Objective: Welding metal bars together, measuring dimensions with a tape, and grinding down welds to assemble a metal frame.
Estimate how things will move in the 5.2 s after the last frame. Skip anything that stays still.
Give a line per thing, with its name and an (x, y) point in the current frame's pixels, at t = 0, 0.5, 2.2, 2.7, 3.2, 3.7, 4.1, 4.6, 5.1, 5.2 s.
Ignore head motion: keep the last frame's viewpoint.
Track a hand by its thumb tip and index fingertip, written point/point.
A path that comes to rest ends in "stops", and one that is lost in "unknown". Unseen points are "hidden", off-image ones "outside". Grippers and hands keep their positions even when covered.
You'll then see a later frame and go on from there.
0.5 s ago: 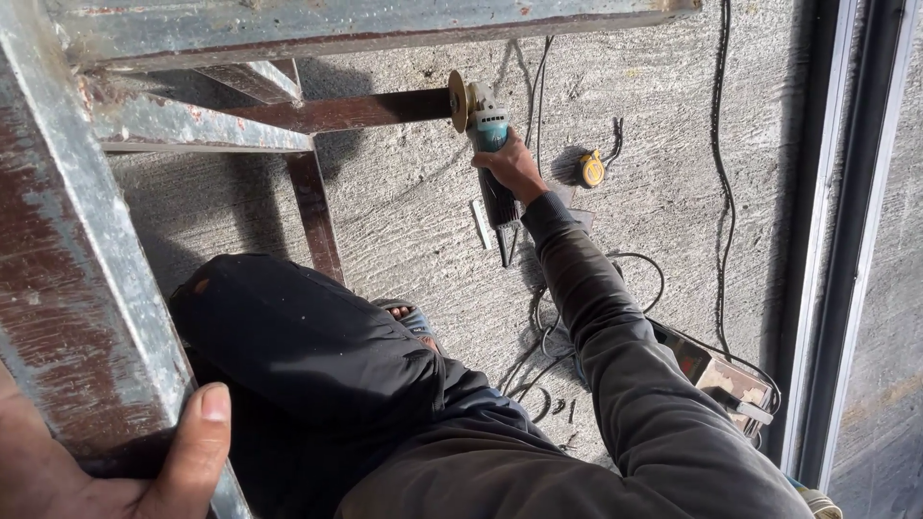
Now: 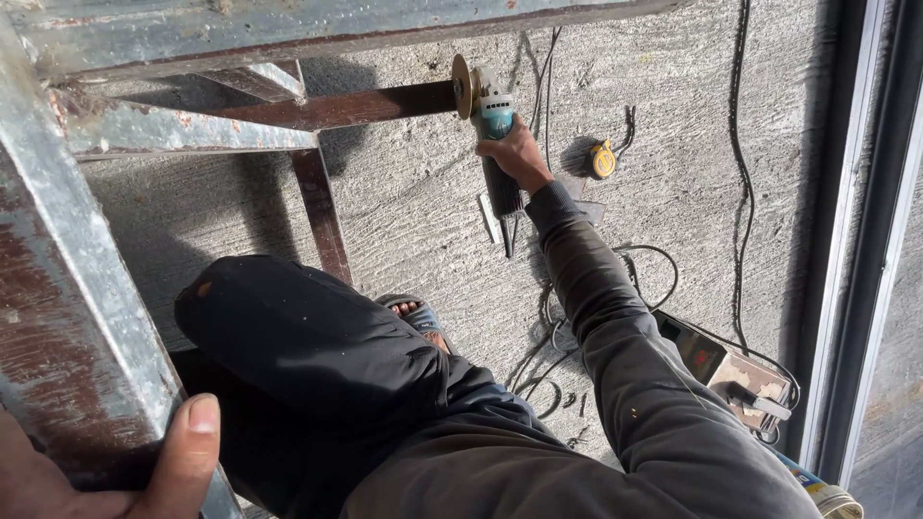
teal angle grinder: (495, 127) (493, 125) (494, 155) (491, 158) (490, 159) (489, 162) (495, 146) (498, 117) (495, 99) (498, 97)
right hand: (479, 150)/(492, 126) (478, 152)/(490, 128) (479, 181)/(493, 155) (476, 180)/(490, 157) (474, 182)/(487, 159) (472, 182)/(485, 158) (480, 170)/(494, 147) (482, 142)/(491, 128) (484, 127)/(490, 118) (484, 125)/(493, 113)

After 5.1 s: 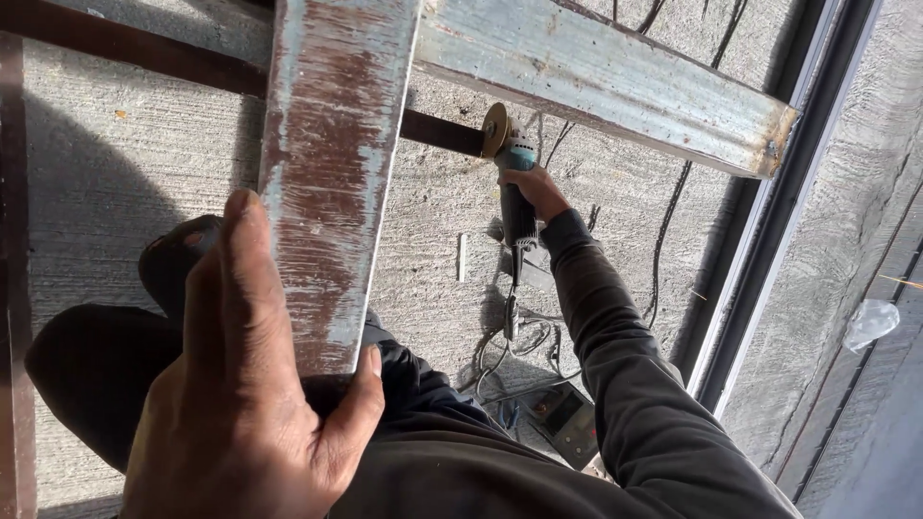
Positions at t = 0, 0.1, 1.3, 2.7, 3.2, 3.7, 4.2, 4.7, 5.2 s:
teal angle grinder: (516, 166) (518, 165) (513, 177) (619, 286) (576, 288) (558, 317) (606, 299) (677, 259) (741, 281)
blue-handled pliers: (508, 415) (508, 415) (508, 415) (508, 415) (508, 415) (508, 415) (479, 413) (511, 426) (475, 238)
left hand: (375, 356)/(244, 209) (376, 356)/(245, 209) (376, 347)/(239, 186) unknown
right hand: (500, 184)/(506, 178) (500, 183)/(508, 175) (498, 192)/(504, 192) (622, 283)/(619, 275) (580, 293)/(568, 277) (561, 325)/(569, 314) (486, 412)/(477, 416) (500, 433)/(501, 425) (490, 246)/(479, 235)

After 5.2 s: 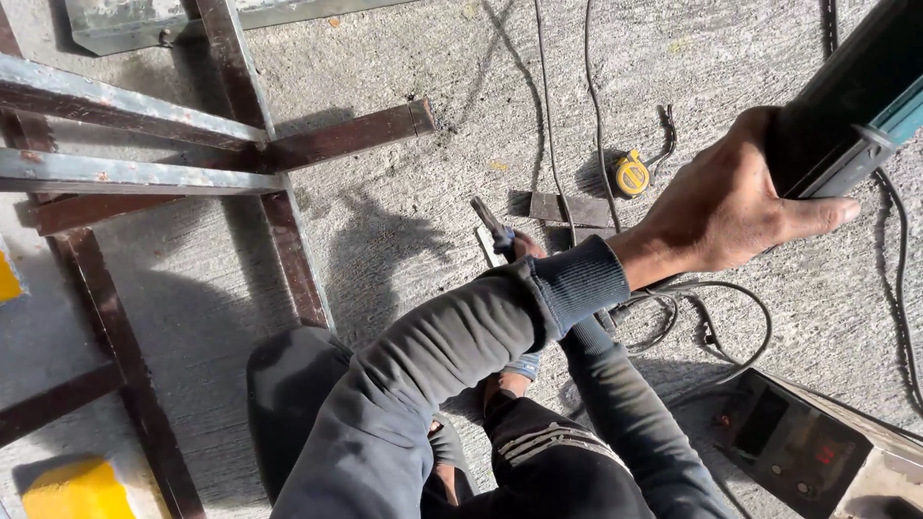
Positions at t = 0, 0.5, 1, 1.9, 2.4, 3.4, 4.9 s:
teal angle grinder: (858, 101) (812, 78) (793, 64) (770, 41) (766, 60) (719, 91) (494, 175)
blue-handled pliers: (499, 235) (461, 145) (466, 141) (477, 152) (464, 131) (578, 294) (700, 254)
left hand: (852, 210)/(792, 126) (784, 190)/(743, 129) (775, 169)/(737, 114) (737, 162)/(693, 108) (736, 179)/(705, 121) (711, 198)/(704, 160) outside
right hand: (516, 238)/(505, 230) (481, 174)/(478, 161) (483, 162)/(486, 153) (483, 185)/(493, 185) (468, 169)/(492, 132) (569, 323)/(584, 294) (476, 210)/(492, 177)

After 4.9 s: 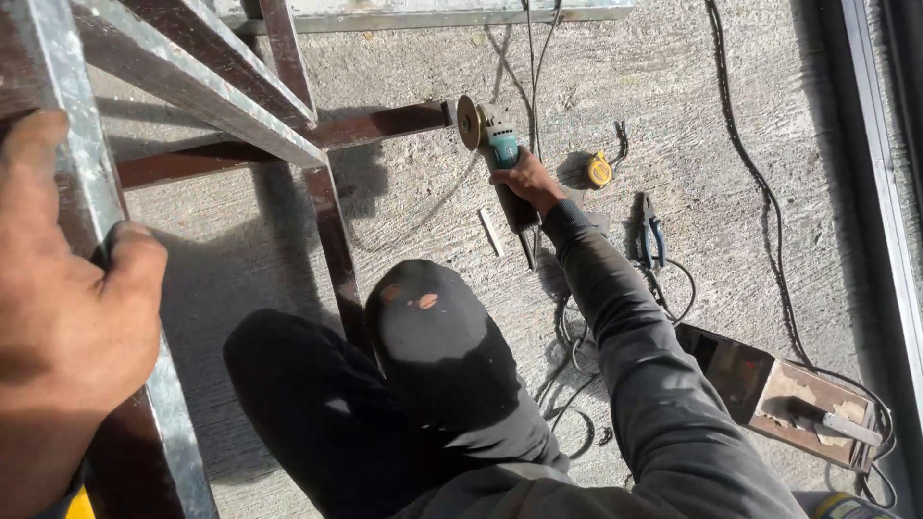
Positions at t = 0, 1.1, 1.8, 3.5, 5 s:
teal angle grinder: (505, 156) (469, 123) (469, 124) (478, 162) (468, 162)
left hand: (126, 223)/(52, 115) (148, 260)/(99, 175) (137, 253)/(96, 176) unknown
right hand: (491, 181)/(501, 160) (473, 166)/(481, 149) (470, 165)/(480, 148) (474, 195)/(488, 176) (474, 198)/(484, 180)

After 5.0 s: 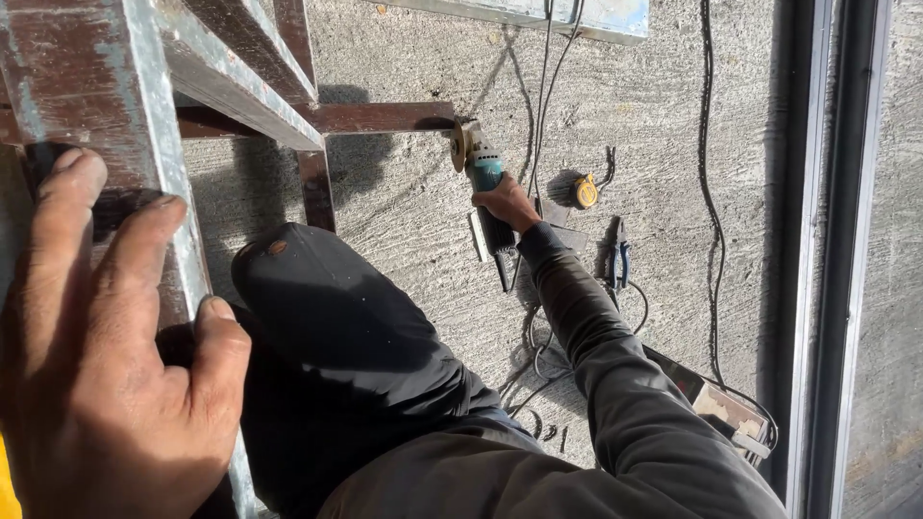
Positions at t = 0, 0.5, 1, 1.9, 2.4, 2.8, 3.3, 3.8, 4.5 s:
teal angle grinder: (486, 177) (590, 203) (665, 168) (688, 160) (671, 115) (669, 113) (667, 109) (667, 109) hidden
yellow tape measure: (586, 190) (586, 190) (586, 190) (586, 190) (586, 190) (586, 190) (584, 176) (728, 122) (684, 154)
flat white chalk stick: (477, 236) (477, 236) (477, 236) (477, 236) (477, 236) (477, 236) (483, 215) (585, 92) (252, 36)
right hand: (475, 204)/(486, 186) (553, 209)/(562, 182) (616, 169)/(613, 160) (626, 169)/(623, 170) (636, 116)/(653, 110) unknown

